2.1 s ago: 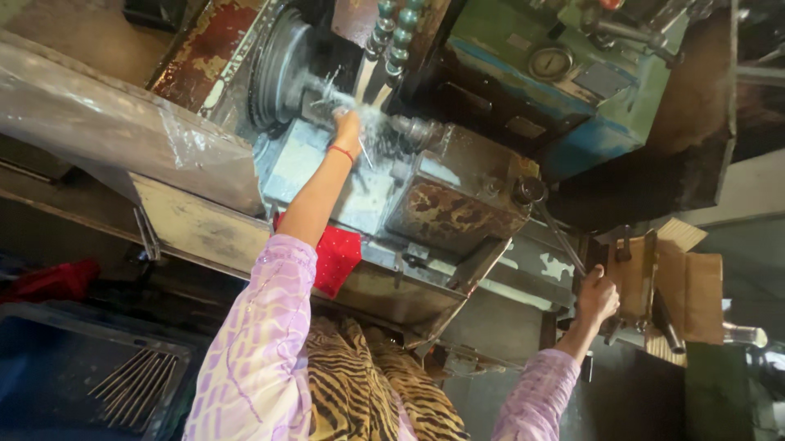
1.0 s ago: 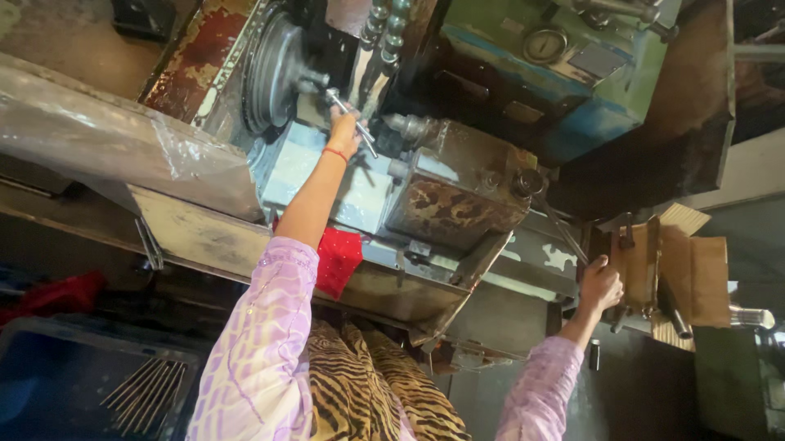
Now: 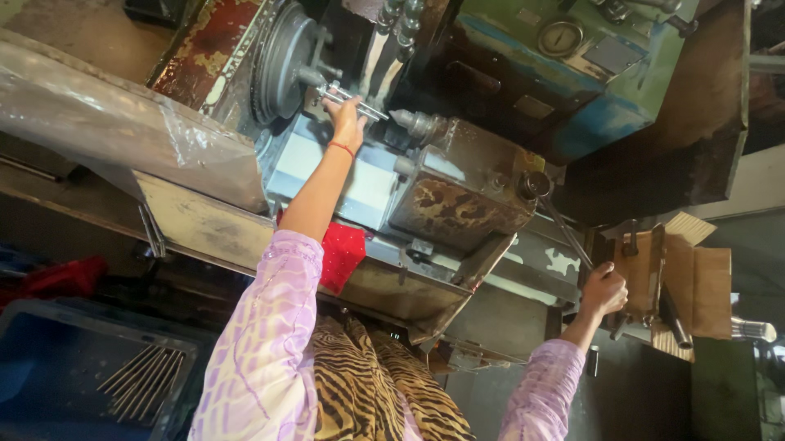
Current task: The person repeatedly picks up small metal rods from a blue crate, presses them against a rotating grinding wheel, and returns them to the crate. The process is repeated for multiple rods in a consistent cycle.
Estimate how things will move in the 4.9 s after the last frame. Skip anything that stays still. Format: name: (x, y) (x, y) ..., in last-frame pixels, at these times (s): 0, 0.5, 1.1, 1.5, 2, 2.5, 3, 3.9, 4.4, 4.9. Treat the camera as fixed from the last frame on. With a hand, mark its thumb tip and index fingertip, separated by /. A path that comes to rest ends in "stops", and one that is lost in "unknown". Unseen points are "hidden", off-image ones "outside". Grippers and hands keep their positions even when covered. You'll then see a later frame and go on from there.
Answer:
tailstock lever: (568, 234) (568, 236) (568, 237) (566, 240) (576, 247) (577, 256) stops
metal clamp ring with screw: (324, 93) (320, 94) (321, 97) (323, 96) (325, 95) (343, 86) (230, 301) outside outside outside
metal clamp ring with screw: (335, 87) (334, 84) (335, 88) (333, 87) (336, 86) (324, 96) (310, 110) hidden hidden hidden
small metal rod: (356, 110) (355, 106) (356, 110) (356, 108) (358, 107) (362, 134) (235, 339) outside outside outside
small metal snap gauge: hidden hidden hidden hidden hidden (403, 275) (313, 329) (152, 427) outside outside
left hand: (363, 91)/(335, 76) (360, 86)/(331, 73) (361, 88)/(332, 76) (360, 86)/(332, 75) (363, 83)/(334, 72) (365, 95)/(362, 102) (253, 297)/(249, 303) outside/(93, 425) outside outside
right hand: (612, 255)/(605, 271) (605, 260)/(598, 273) (607, 257)/(599, 276) (600, 264)/(594, 277) (607, 278)/(615, 278) (475, 373)/(460, 375) (465, 299)/(465, 293) (128, 436)/(145, 431) outside outside

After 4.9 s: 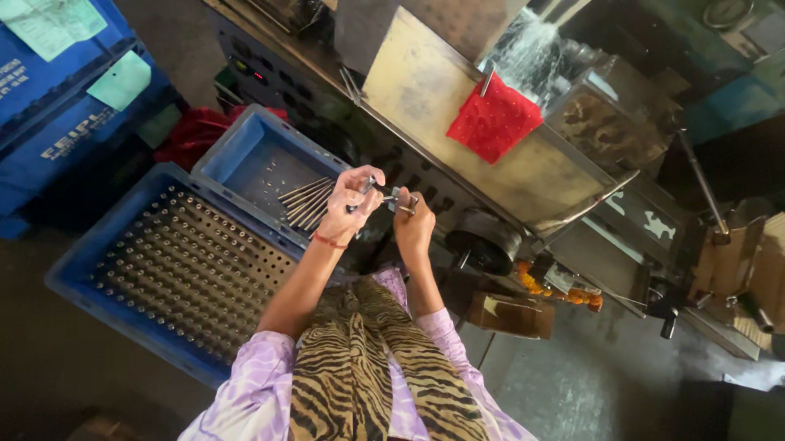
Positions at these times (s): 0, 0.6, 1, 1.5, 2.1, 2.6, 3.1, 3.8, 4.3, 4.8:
metal clamp ring with screw: (365, 187) (345, 184) (316, 166) (345, 176) (305, 206) (322, 173) (365, 219) (372, 238) stops
small metal rod: (386, 198) (381, 193) (344, 181) (345, 177) (304, 208) (320, 185) hidden hidden hidden hidden
small metal snap gauge: (402, 202) (411, 202) (580, 149) (571, 146) stops
left hand: (358, 197)/(376, 185) (349, 157)/(351, 151) (314, 145)/(321, 150) (368, 165)/(356, 184) (322, 192)/(304, 208) (329, 189)/(326, 186) (261, 265)/(260, 255) (227, 265)/(221, 274) (212, 306)/(208, 312) (227, 291)/(215, 293)
right hand: (404, 189)/(407, 206) (415, 193)/(408, 202) (577, 131)/(587, 135) (408, 179)/(399, 186) (341, 189)/(336, 200) (341, 178)/(341, 176) (384, 226)/(385, 224) (390, 247)/(393, 242) stops

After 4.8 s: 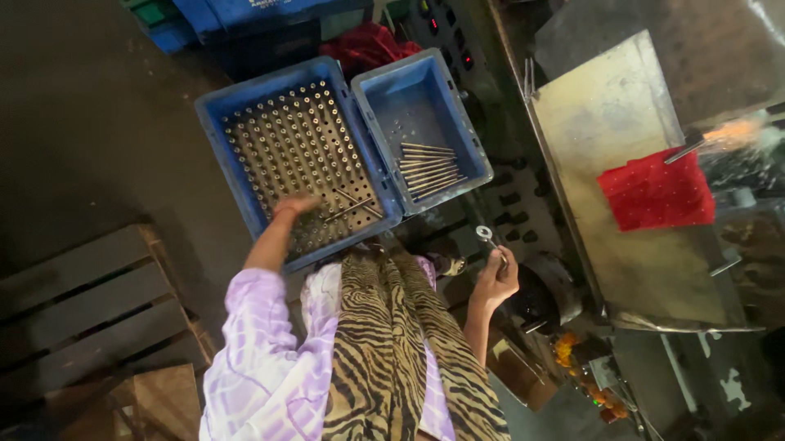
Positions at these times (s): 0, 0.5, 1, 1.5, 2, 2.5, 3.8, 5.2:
metal clamp ring with screw: (485, 233) (482, 230) (483, 202) (508, 225) (546, 216) (637, 223) outside outside
small metal rod: hidden hidden (406, 216) (499, 227) (501, 232) (629, 224) outside outside
left hand: (329, 198)/(315, 193) (320, 192)/(303, 194) (426, 175)/(424, 171) (518, 239)/(524, 215) (560, 231)/(554, 229) (652, 246)/(649, 233) outside outside
right hand: (496, 252)/(499, 247) (492, 249)/(497, 244) (503, 226)/(503, 218) (536, 250)/(526, 242) (559, 249)/(555, 252) (643, 257)/(644, 254) outside outside

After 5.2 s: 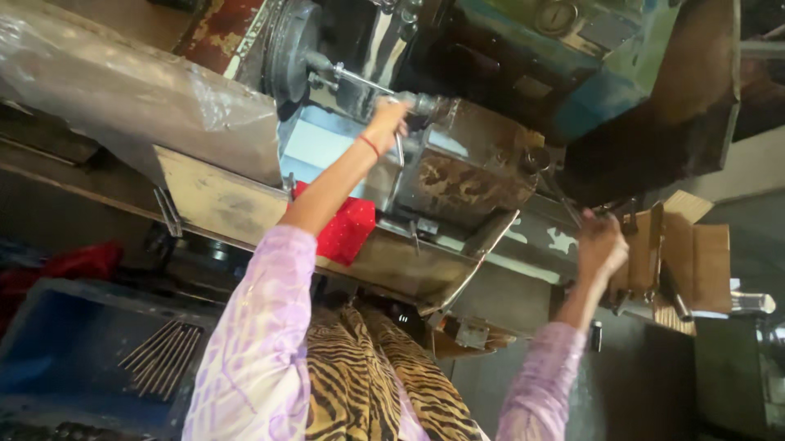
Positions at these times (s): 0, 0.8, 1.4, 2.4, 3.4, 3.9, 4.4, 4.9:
tailstock lever: (567, 206) (574, 213) (571, 210) (577, 229) stops
metal clamp ring with screw: (400, 103) (351, 73) (341, 66) hidden hidden hidden hidden hidden
metal clamp ring with screw: (339, 71) (332, 68) (324, 67) (152, 300) outside outside outside (84, 397)
small metal rod: (365, 82) (359, 97) (357, 83) (180, 335) outside outside outside (111, 414)
small metal rod: (399, 143) (370, 100) (372, 79) (318, 121) hidden hidden hidden hidden
left hand: (422, 98)/(414, 95) (364, 62)/(343, 53) (360, 58)/(337, 51) (198, 289)/(188, 294) outside outside outside (86, 369)/(115, 373)
right hand: (586, 207)/(596, 222) (605, 229)/(605, 241) (596, 239)/(611, 242) (516, 310)/(505, 311) unknown

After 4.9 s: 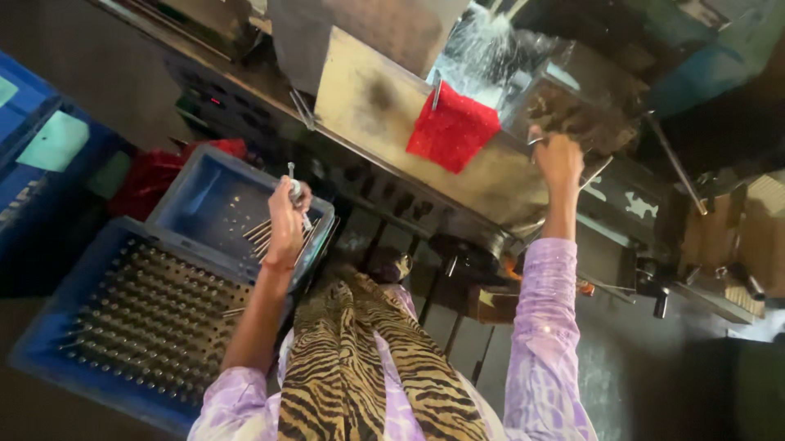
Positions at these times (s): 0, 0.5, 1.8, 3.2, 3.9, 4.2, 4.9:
metal clamp ring with screw: (294, 190) (339, 185) (318, 250) (294, 232) (231, 256) (283, 214) (340, 273)
small metal rod: (303, 214) (366, 192) (350, 254) (303, 250) (233, 259) (281, 242) hidden
small metal rod: (235, 312) (235, 312) (235, 312) (235, 312) (235, 312) (235, 312) (263, 307)
small metal snap gauge: (537, 138) (456, 189) (378, 242) hidden hidden hidden hidden
left hand: (286, 178)/(303, 190) (337, 159)/(336, 148) (307, 248)/(327, 237) (317, 220)/(308, 242) (248, 236)/(250, 258) (292, 245)/(282, 249) (233, 305)/(230, 312)
right hand: (532, 129)/(548, 142) (439, 191)/(443, 180) (375, 237)/(376, 247) (343, 233)/(337, 246) (266, 254)/(270, 246) (316, 231)/(316, 224) (361, 289)/(362, 282)

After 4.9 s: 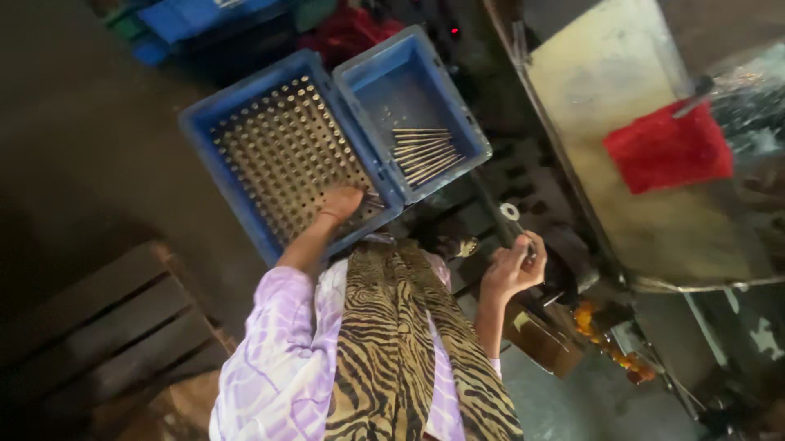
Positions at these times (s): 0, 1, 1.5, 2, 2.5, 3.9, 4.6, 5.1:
metal clamp ring with screw: (510, 213) (517, 224) (575, 199) (678, 202) outside outside outside outside
small metal rod: (372, 201) (503, 222) (496, 215) (633, 205) (769, 165) outside outside outside
left hand: (373, 183)/(364, 187) (519, 243)/(536, 222) (589, 215)/(578, 213) (717, 225)/(706, 214) outside outside outside outside
right hand: (524, 239)/(525, 234) (543, 232)/(529, 234) (586, 230)/(584, 233) (675, 237)/(674, 232) outside outside outside outside

